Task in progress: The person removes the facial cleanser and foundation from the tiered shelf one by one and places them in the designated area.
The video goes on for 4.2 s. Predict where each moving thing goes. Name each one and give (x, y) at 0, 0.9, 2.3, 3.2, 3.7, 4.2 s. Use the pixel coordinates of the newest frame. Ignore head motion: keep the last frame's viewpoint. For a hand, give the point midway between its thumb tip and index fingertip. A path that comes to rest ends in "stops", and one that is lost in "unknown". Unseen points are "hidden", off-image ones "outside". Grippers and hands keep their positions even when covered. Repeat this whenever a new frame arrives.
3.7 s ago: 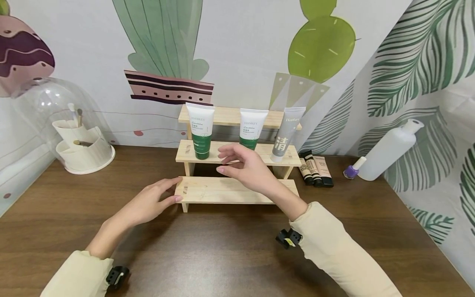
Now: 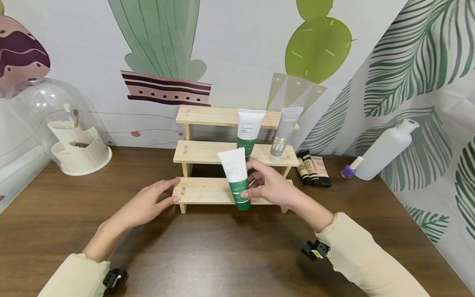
white and green cleanser tube: (237, 179) (263, 194) (313, 196) (312, 205) stops
right hand: (242, 185) (269, 200) (318, 203) (318, 207) stops

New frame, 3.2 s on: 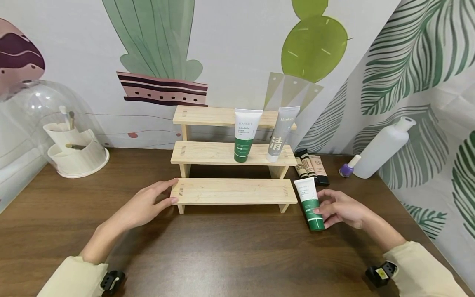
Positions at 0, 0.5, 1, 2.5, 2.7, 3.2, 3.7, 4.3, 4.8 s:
right hand: (316, 206) (315, 206) (316, 206) (323, 194) (319, 188) (302, 182) (282, 179) (266, 164) (254, 153)

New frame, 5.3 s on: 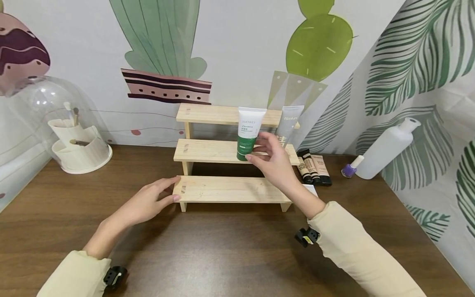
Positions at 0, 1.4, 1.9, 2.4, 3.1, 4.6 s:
white and green cleanser tube: (248, 134) (250, 139) (256, 144) (260, 153) (280, 169) (337, 203)
right hand: (252, 145) (252, 148) (257, 154) (263, 161) (284, 176) (341, 208)

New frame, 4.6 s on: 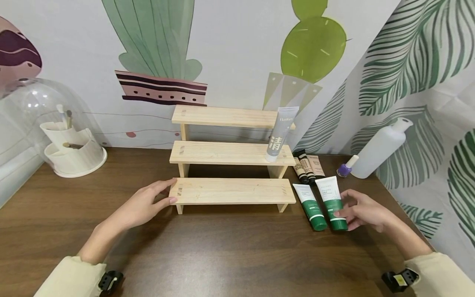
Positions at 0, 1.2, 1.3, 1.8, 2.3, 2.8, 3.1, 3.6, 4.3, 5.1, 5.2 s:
right hand: (337, 208) (334, 208) (334, 208) (337, 210) (343, 205) (334, 194) (321, 187) (301, 175) (284, 151) (277, 146) (277, 146)

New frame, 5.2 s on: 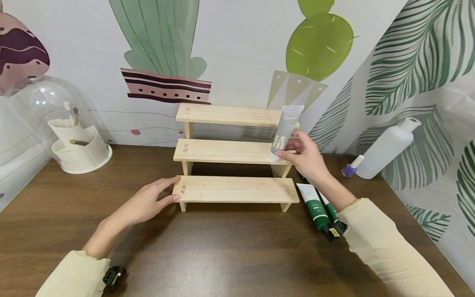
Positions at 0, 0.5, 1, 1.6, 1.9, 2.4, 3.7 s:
gray cleanser tube with white cap: (284, 132) (289, 136) (301, 142) (318, 164) (334, 178) (352, 196) (351, 208)
right hand: (281, 145) (285, 148) (298, 154) (320, 174) (337, 187) (356, 204) (357, 215)

